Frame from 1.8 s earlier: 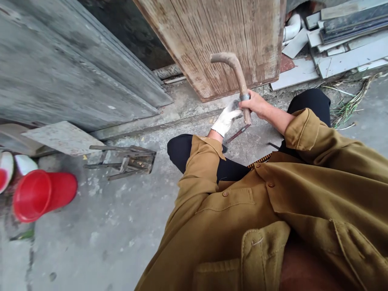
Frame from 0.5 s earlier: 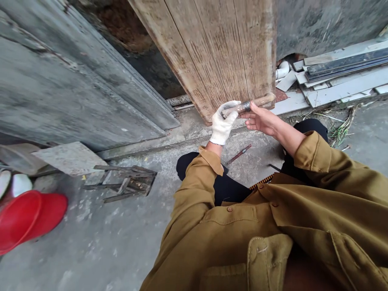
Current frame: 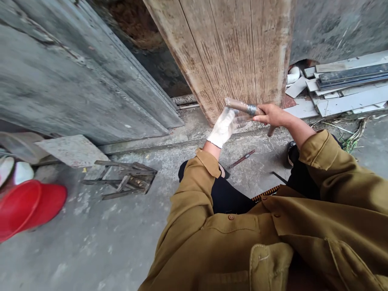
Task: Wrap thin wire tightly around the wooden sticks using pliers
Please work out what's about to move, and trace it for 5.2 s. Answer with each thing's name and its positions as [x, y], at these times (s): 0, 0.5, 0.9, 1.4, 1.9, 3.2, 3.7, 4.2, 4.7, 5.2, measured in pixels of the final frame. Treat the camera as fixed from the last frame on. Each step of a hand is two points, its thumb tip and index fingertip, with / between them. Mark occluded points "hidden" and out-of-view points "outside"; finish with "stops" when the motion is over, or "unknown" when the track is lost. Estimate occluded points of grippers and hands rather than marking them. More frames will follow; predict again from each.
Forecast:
bent wooden stick: [257, 112] [263, 116] [275, 147] [266, 118] [273, 113] [274, 143] [270, 122] [266, 121] [268, 145] [264, 146]
thin metal wire: [252, 110] [254, 109] [270, 152] [255, 117] [264, 110] [268, 148] [261, 120] [257, 119] [263, 148] [260, 148]
left hand: [235, 110]/[241, 108] [249, 132]/[250, 132] [255, 144]/[253, 146] [259, 139]/[256, 143] [257, 137]/[254, 140] [259, 142]/[256, 145] [251, 120]/[257, 130] [257, 132]/[258, 136] [258, 149]/[256, 151] [254, 149]/[252, 150]
right hand: [250, 120]/[257, 119] [255, 115]/[260, 118] [277, 149]/[275, 149] [260, 125]/[265, 124] [269, 119]/[273, 121] [272, 147]/[274, 146] [265, 125]/[269, 127] [256, 121]/[263, 126] [268, 150]/[271, 149] [261, 151]/[269, 149]

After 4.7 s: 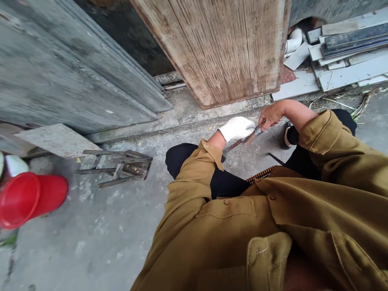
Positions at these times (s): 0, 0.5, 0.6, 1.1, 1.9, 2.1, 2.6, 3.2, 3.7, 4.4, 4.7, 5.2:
bent wooden stick: [263, 126] [258, 127] [258, 127] [260, 92] [265, 88] [262, 106] [263, 92] [260, 103] [260, 125] [264, 95] [256, 110] [260, 92]
red-handled pliers: [236, 145] [236, 145] [236, 145] [236, 145] [246, 143] [249, 151] [250, 142] [245, 146] [253, 151] [267, 159] stops
thin metal wire: [258, 130] [254, 130] [253, 131] [250, 89] [256, 78] [255, 109] [252, 88] [251, 100] [253, 95] [257, 87] [246, 108] [251, 90]
left hand: [252, 130]/[250, 134] [248, 130]/[244, 132] [248, 130]/[245, 131] [247, 126]/[246, 130] [251, 125]/[251, 128] [249, 128]/[249, 132] [255, 131]/[253, 134] [251, 124]/[248, 127] [251, 130]/[250, 133] [257, 127]/[255, 119] [253, 117]/[254, 118] [251, 130]/[251, 133]
right hand: [262, 131]/[266, 130] [255, 133]/[264, 130] [255, 135]/[264, 130] [245, 88]/[260, 100] [255, 76]/[260, 94] [254, 113]/[267, 109] [250, 89]/[259, 97] [252, 104]/[262, 110] [259, 128]/[269, 121] [261, 84]/[258, 100] [246, 105]/[255, 115] [252, 103]/[260, 102]

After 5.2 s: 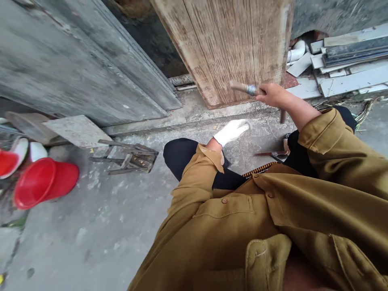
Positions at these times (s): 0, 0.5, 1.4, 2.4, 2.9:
bent wooden stick: [261, 92] [261, 85] [247, 111] [257, 125] [265, 128]
thin metal wire: [252, 90] [252, 80] [238, 110] [252, 120] [261, 124]
left hand: [250, 126]/[250, 129] [249, 124]/[247, 130] [229, 103]/[239, 100] [226, 107]/[230, 97] [219, 104]/[229, 97]
right hand: [253, 102]/[260, 101] [254, 90]/[263, 93] [241, 116]/[249, 116] [259, 121]/[253, 127] [266, 123]/[262, 132]

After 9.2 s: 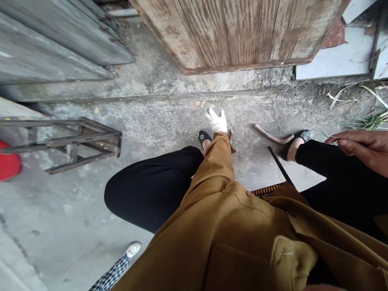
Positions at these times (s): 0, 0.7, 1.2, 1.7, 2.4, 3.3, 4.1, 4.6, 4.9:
thin metal wire: [330, 142] [325, 141] [324, 138] [320, 134] [255, 130] [263, 134] [266, 134] [261, 133] [260, 138]
right hand: [338, 144]/[326, 142] [334, 143]/[320, 142] [331, 144]/[321, 144] [322, 136]/[314, 138] [262, 124]/[257, 127] [266, 132]/[264, 139] [267, 127]/[265, 134] [267, 135]/[261, 139] [264, 140]/[263, 148]

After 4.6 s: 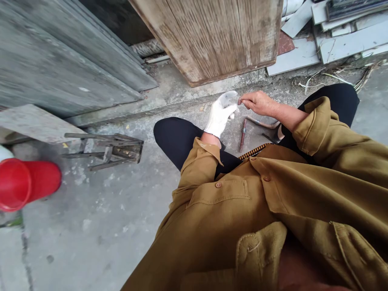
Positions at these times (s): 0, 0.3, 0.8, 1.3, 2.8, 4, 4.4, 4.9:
left hand: [236, 106]/[235, 95] [237, 106]/[236, 102] [235, 108]/[235, 105] [236, 110]/[235, 102] [237, 107]/[236, 106] [236, 106]/[231, 110] [237, 106]/[230, 111] [234, 108]/[232, 108]
right hand: [243, 102]/[240, 106] [242, 107]/[242, 112] [242, 106]/[240, 107] [241, 103]/[238, 106] [236, 102]/[240, 110] [239, 101]/[235, 98] [240, 101]/[234, 98] [235, 104]/[238, 107]

